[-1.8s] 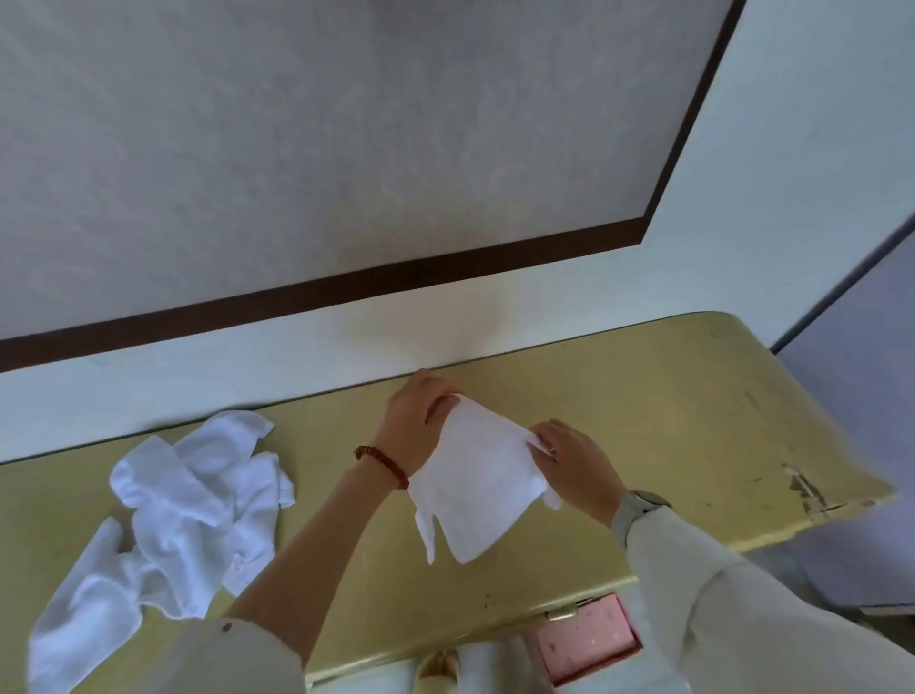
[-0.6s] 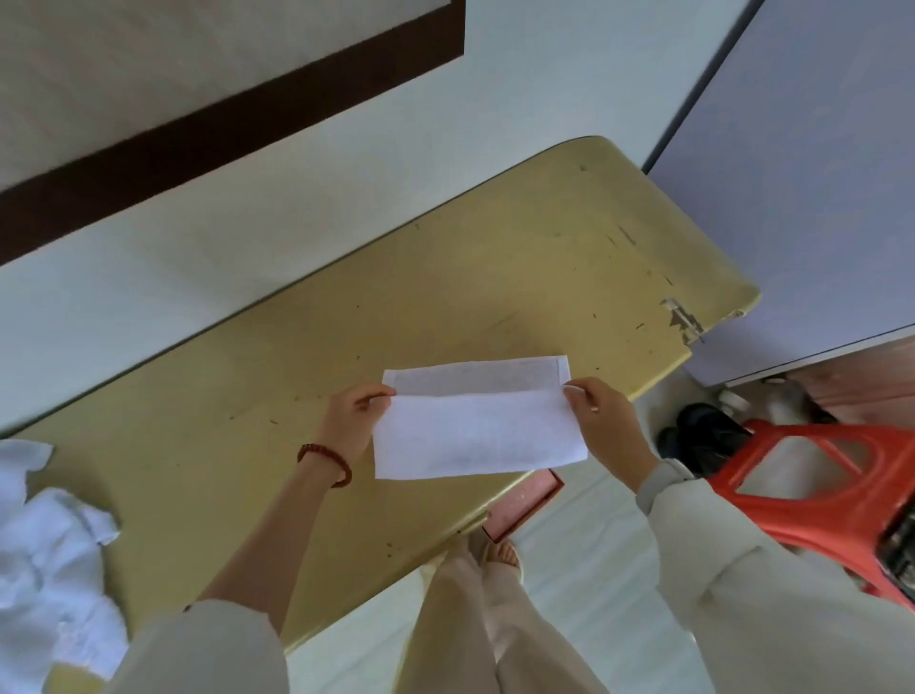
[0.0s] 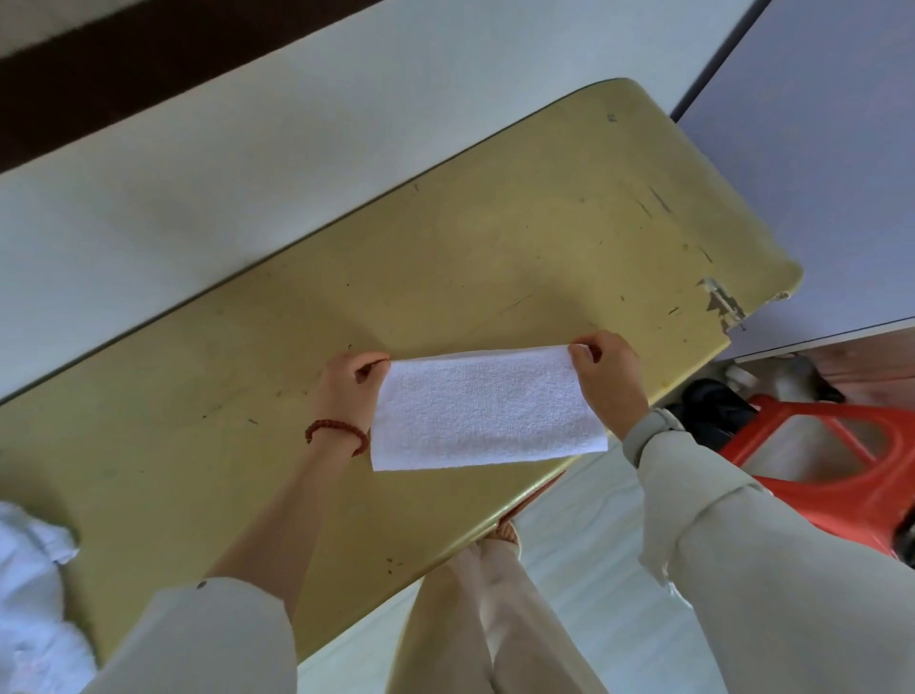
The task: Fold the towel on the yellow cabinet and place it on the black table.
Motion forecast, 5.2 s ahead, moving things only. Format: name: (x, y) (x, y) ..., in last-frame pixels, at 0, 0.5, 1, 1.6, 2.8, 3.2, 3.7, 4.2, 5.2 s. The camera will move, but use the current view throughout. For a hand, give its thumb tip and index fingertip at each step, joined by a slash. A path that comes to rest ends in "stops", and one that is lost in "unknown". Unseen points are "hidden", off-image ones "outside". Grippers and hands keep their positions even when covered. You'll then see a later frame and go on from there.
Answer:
small white towel: (486, 408) (485, 407) (482, 405) (484, 401) (486, 398) (488, 400) (489, 398) (490, 397) (430, 396)
left hand: (382, 360)/(390, 356) (419, 365)/(425, 358) (438, 360)/(442, 364) (436, 339)/(445, 342) (431, 346)/(446, 331) (463, 394)/(460, 355) (467, 391)/(464, 343) (467, 393)/(464, 340) (365, 429)/(366, 396)
right hand: (578, 343)/(569, 348) (542, 354)/(535, 341) (505, 349)/(501, 359) (513, 347)/(502, 348) (516, 361)/(501, 343) (513, 390)/(512, 352) (586, 381)/(601, 381) (583, 378)/(583, 385) (386, 396)/(385, 383)

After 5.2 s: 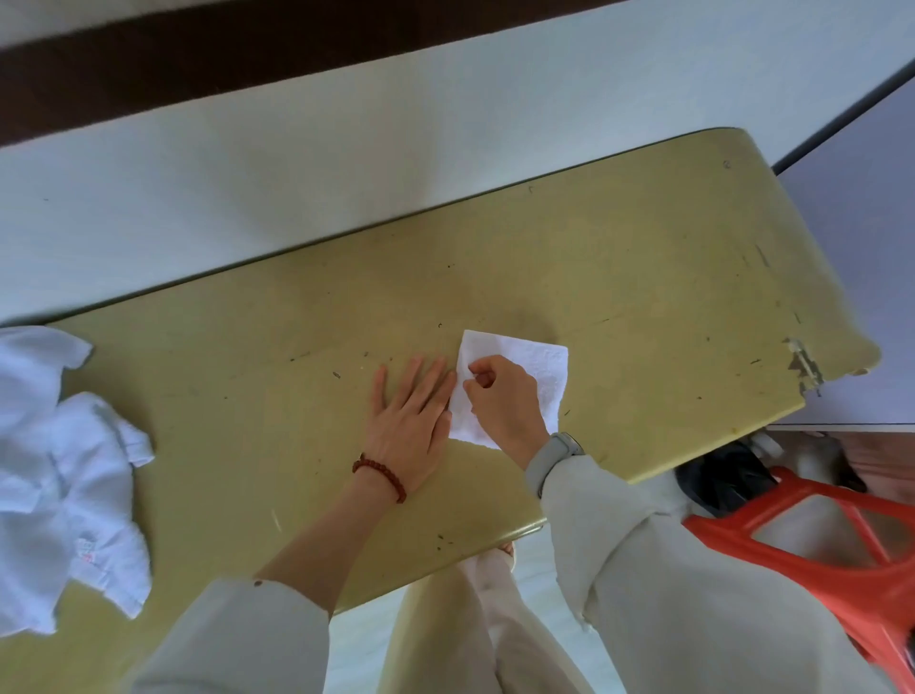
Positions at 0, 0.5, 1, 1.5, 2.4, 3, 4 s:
small white towel: (510, 389) (508, 391) (511, 393) (512, 388) (512, 377) (552, 518) hidden
left hand: (441, 406)/(442, 376) (454, 411)/(445, 391) (450, 417)/(465, 382) (478, 407)/(467, 358) (472, 393)/(469, 349) (473, 532)/(479, 507) unknown
right hand: (469, 380)/(468, 367) (528, 388)/(498, 372) (539, 419)/(531, 391) (567, 391)/(556, 376) (537, 365)/(557, 382) (605, 503)/(587, 481) unknown

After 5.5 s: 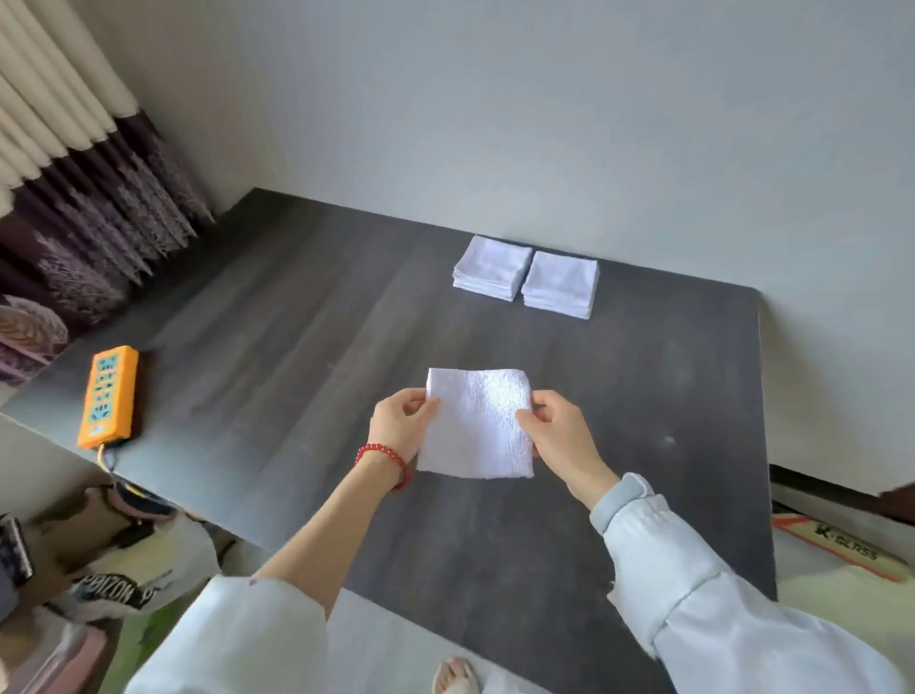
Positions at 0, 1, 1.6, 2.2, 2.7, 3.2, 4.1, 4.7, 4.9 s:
small white towel: (478, 422) (490, 257) (493, 264) (492, 263) (492, 263) hidden hidden hidden hidden
left hand: (435, 399)/(439, 396) (465, 243)/(474, 248) (483, 258)/(480, 236) (467, 201)/(470, 190) outside unknown
right hand: (520, 410)/(514, 405) (520, 258)/(519, 259) (499, 273)/(519, 271) (532, 220)/(530, 220) outside unknown

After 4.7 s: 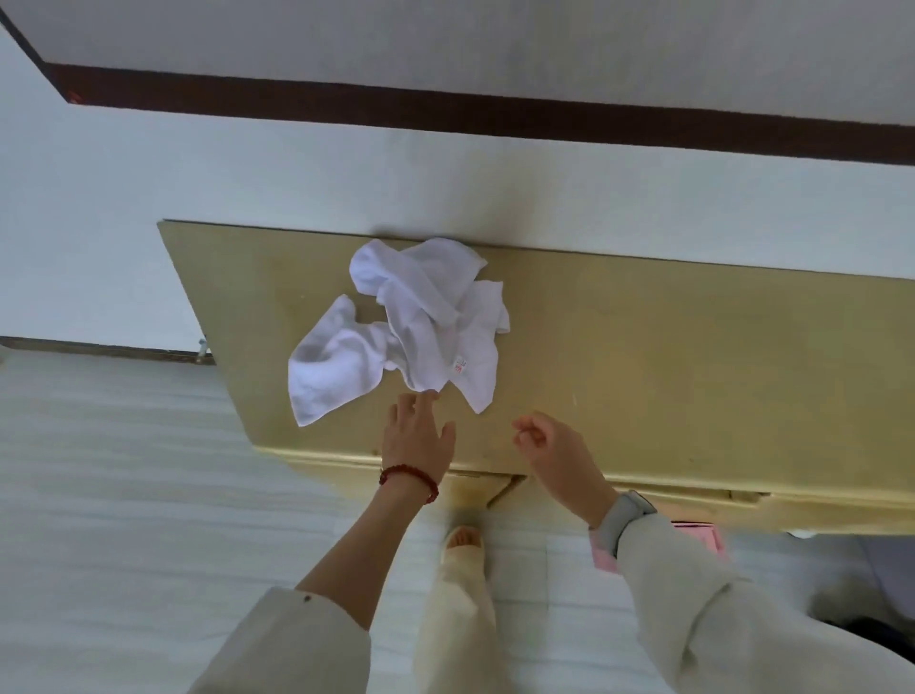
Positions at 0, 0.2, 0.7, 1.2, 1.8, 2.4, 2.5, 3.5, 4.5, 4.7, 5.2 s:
small white towel with embroidered logo: (417, 315) (417, 315) (450, 269) (774, 234) (786, 351) (745, 395) (740, 399) (729, 400) (718, 373) (714, 373) (722, 369)
left hand: (448, 419)/(433, 389) (448, 400)/(435, 362) (500, 226)/(509, 220) (829, 86)/(862, 75) (718, 347)/(726, 346) (700, 326)/(702, 326) (691, 325)/(695, 327) (726, 378)/(727, 359) (724, 380)/(724, 381) (722, 446)/(724, 426) (712, 432)/(730, 417)
right hand: (522, 433)/(510, 428) (511, 386)/(499, 385) (498, 279)/(512, 240) (898, 202)/(874, 209) outside/(900, 438) (870, 394)/(857, 390) (859, 388)/(845, 384) (772, 391)/(766, 379) (817, 442)/(794, 430) (804, 444)/(789, 434) (816, 424)/(793, 430)

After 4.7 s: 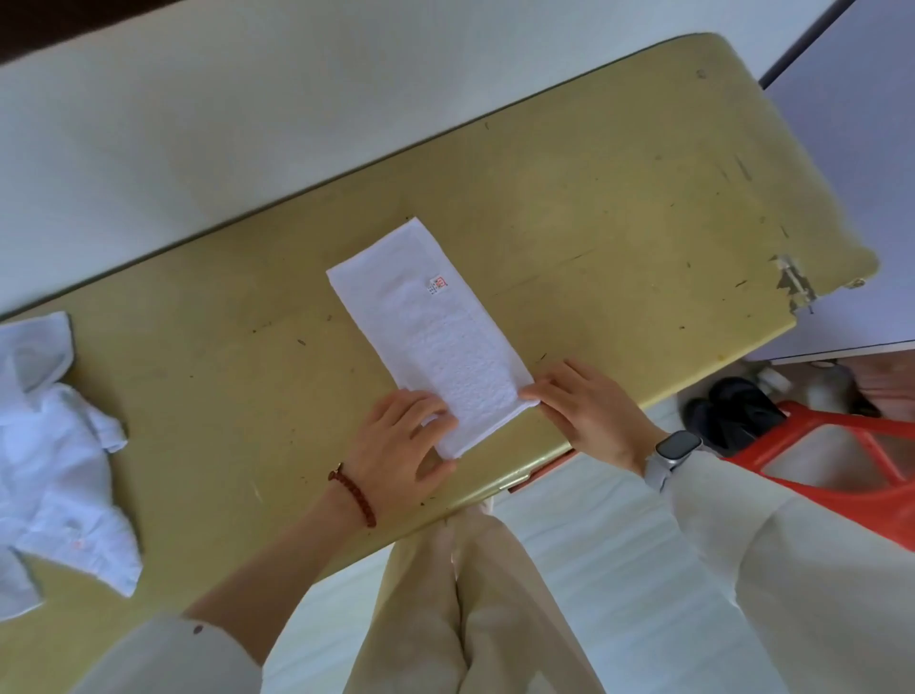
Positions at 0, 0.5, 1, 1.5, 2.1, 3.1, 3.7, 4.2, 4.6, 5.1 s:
small white towel with embroidered logo: (433, 336) (437, 331) (421, 330) (411, 303) (412, 303) (418, 300) (409, 298) (296, 381) outside hidden
left hand: (453, 455)/(451, 423) (437, 441)/(452, 409) (398, 374)/(404, 394) (339, 269)/(341, 302) (330, 268)/(332, 276) (391, 317)/(365, 276) (391, 315)/(362, 273) (229, 437)/(223, 414) outside unknown
right hand: (546, 396)/(527, 392) (539, 385)/(529, 386) (505, 362)/(490, 337) (427, 230)/(421, 235) (423, 231)/(422, 225) (450, 263)/(460, 264) (426, 271)/(432, 274) (270, 386)/(273, 378) outside unknown

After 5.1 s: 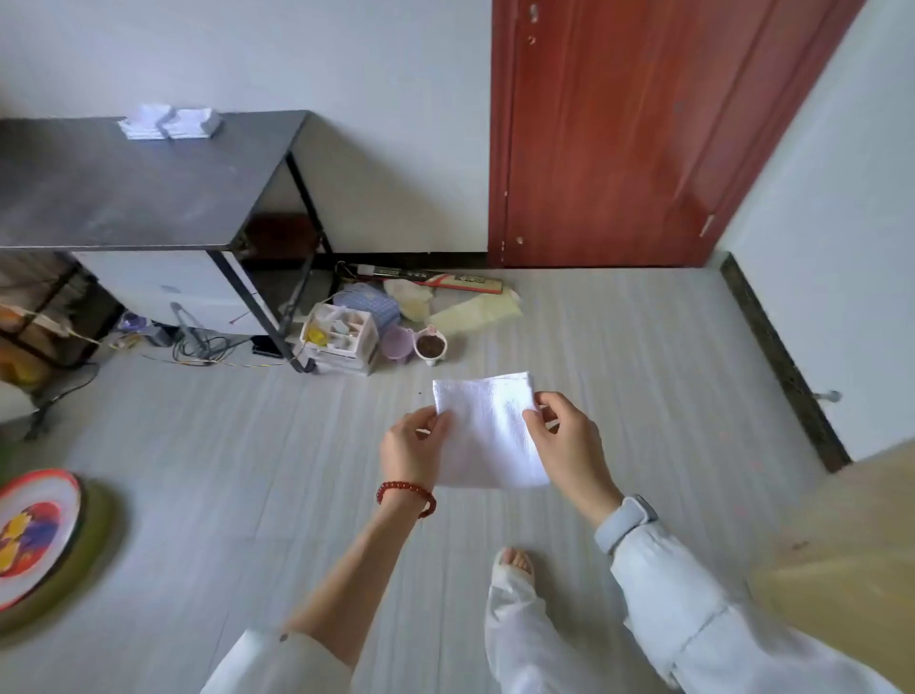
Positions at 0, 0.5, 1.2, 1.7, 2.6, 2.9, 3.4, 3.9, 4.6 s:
small white towel with embroidered logo: (488, 432) (193, 259) (61, 170) (131, 114) (192, 117) (195, 120) (190, 115) (190, 115) hidden
left hand: (448, 415)/(447, 434) (152, 255)/(163, 262) (33, 169)/(42, 177) (113, 106)/(123, 110) (179, 113)/(180, 110) (187, 115)/(191, 114) (122, 60)/(124, 52) (81, 105)/(96, 98) (252, 333)/(292, 333)
right hand: (528, 411)/(527, 406) (221, 239)/(228, 241) (84, 159)/(91, 159) (153, 109)/(158, 109) (214, 112)/(218, 104) (204, 118)/(213, 111) (142, 57)/(147, 54) (107, 117)/(123, 117) (212, 440)/(246, 440)

